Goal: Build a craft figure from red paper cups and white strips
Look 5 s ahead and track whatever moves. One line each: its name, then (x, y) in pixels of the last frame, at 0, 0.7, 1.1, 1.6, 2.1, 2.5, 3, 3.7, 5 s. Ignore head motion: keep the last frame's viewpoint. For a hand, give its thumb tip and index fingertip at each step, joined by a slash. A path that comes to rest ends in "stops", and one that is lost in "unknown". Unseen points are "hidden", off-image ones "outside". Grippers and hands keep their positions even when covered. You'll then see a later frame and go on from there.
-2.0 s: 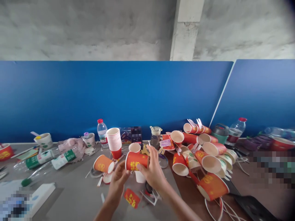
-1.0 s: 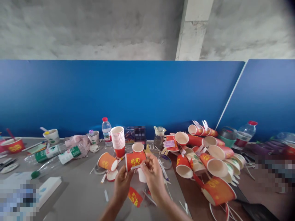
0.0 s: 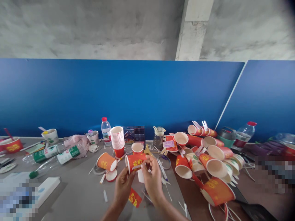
short white tape strip: (137, 167) (137, 168) hidden hidden hidden (135, 167) (133, 162) hidden hidden
left hand: (136, 167)/(136, 168) (138, 167)/(138, 171) (137, 167)/(136, 170) (135, 166)/(135, 166) (136, 166)/(133, 169) (133, 165)/(132, 167) (129, 164)/(129, 162) (134, 169)/(136, 169) (133, 171)/(135, 169)
right hand: (140, 160)/(144, 158) (139, 163)/(142, 159) (139, 163)/(141, 159) (137, 164)/(140, 159) (138, 165)/(142, 159) (141, 163)/(141, 166) (147, 158)/(141, 160) (137, 171)/(134, 175) (138, 170)/(136, 174)

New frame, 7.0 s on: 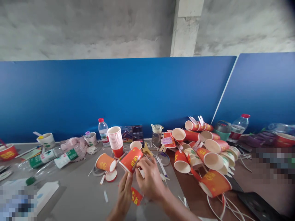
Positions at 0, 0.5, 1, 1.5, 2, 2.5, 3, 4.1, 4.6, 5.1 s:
red paper cup with gold characters: (131, 160) (135, 164) (135, 165) (137, 166) (148, 162) (151, 160) (150, 164) stops
short white tape strip: hidden (134, 163) (134, 166) (135, 166) (145, 163) hidden hidden (145, 166) stops
left hand: (131, 170)/(134, 169) (127, 162)/(130, 162) (130, 162)/(131, 163) (129, 160)/(132, 166) (139, 167)/(135, 169) (150, 168)/(149, 172) (150, 173)/(149, 176) (144, 175)/(151, 180) (142, 174)/(149, 180) (142, 174)/(148, 182)
right hand: (138, 167)/(135, 172) (143, 156)/(142, 149) (139, 173)/(135, 156) (142, 173)/(139, 157) (147, 171)/(151, 158) (151, 171)/(151, 160) (151, 176)/(149, 166) (154, 177)/(153, 165) (153, 177)/(152, 164) (154, 178)/(149, 166)

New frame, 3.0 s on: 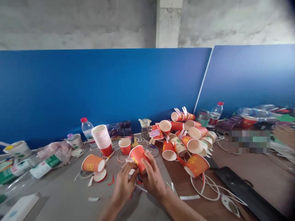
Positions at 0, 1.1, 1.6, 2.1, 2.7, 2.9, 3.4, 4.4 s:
red paper cup with gold characters: (139, 158) (139, 159) (139, 160) (138, 160) (138, 161) (139, 161) (144, 158) (147, 155)
short white tape strip: hidden (135, 161) (133, 162) (133, 162) (136, 161) (138, 161) (141, 160) hidden
left hand: (139, 167)/(139, 170) (134, 170)/(141, 174) (132, 170)/(139, 173) (132, 170)/(138, 176) (132, 171)/(136, 176) (132, 172)/(134, 176) (127, 166)/(128, 168) (121, 166)/(126, 167)
right hand: (142, 170)/(138, 160) (144, 170)/(142, 159) (143, 170)/(141, 159) (144, 171)/(138, 161) (142, 170)/(141, 158) (141, 169)/(141, 158) (145, 164)/(148, 154) (146, 163)/(151, 153)

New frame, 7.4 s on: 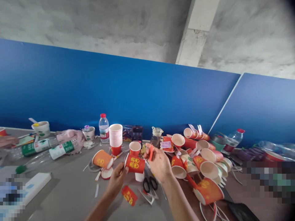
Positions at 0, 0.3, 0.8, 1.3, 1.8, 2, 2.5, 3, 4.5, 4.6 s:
red paper cup with gold characters: (135, 164) (136, 163) (136, 163) (137, 166) (135, 171) (134, 172) (134, 176) (131, 172) hidden hidden
white and red paper ear cutout: (150, 152) (148, 152) (140, 158) (140, 159) (138, 161) (135, 163) (134, 166) (131, 162) hidden hidden
left hand: (133, 163)/(128, 172) (133, 164)/(127, 174) (135, 167)/(129, 174) (133, 168)/(131, 174) (135, 172)/(136, 171) (136, 175)/(139, 170) (137, 175)/(138, 173) (139, 170)/(133, 173) unknown
right hand: (152, 147)/(147, 148) (144, 153)/(147, 155) (139, 157)/(140, 160) (139, 157)/(141, 161) (138, 160)/(140, 163) (137, 161)/(139, 165) (133, 163)/(137, 167) (131, 165)/(135, 163) (139, 164)/(140, 165) (139, 168)/(138, 166)

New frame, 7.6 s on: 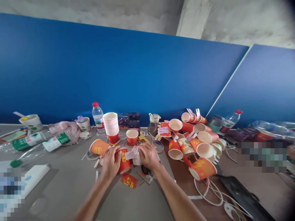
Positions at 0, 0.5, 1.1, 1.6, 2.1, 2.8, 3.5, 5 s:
red paper cup with gold characters: (123, 161) (122, 158) (124, 153) (124, 154) (119, 165) stops
white and red paper ear cutout: (131, 153) (128, 150) (130, 147) (130, 148) (126, 163) (129, 162) stops
flat red paper scrap with gold print: (129, 181) (129, 181) (125, 188) (126, 191) (128, 194) stops
left hand: (120, 150)/(120, 149) (117, 148)/(117, 148) (117, 147)/(117, 148) (117, 147)/(117, 148) (116, 147)/(116, 151) (120, 147)/(119, 151) (117, 145)/(118, 152) (113, 144)/(113, 153)
right hand: (138, 150)/(135, 152) (127, 190)/(128, 186) (129, 197)/(122, 187) (126, 197)/(121, 198) (151, 151)/(147, 153) (148, 153)/(144, 154) (142, 153)/(137, 153) (158, 144)/(154, 143)

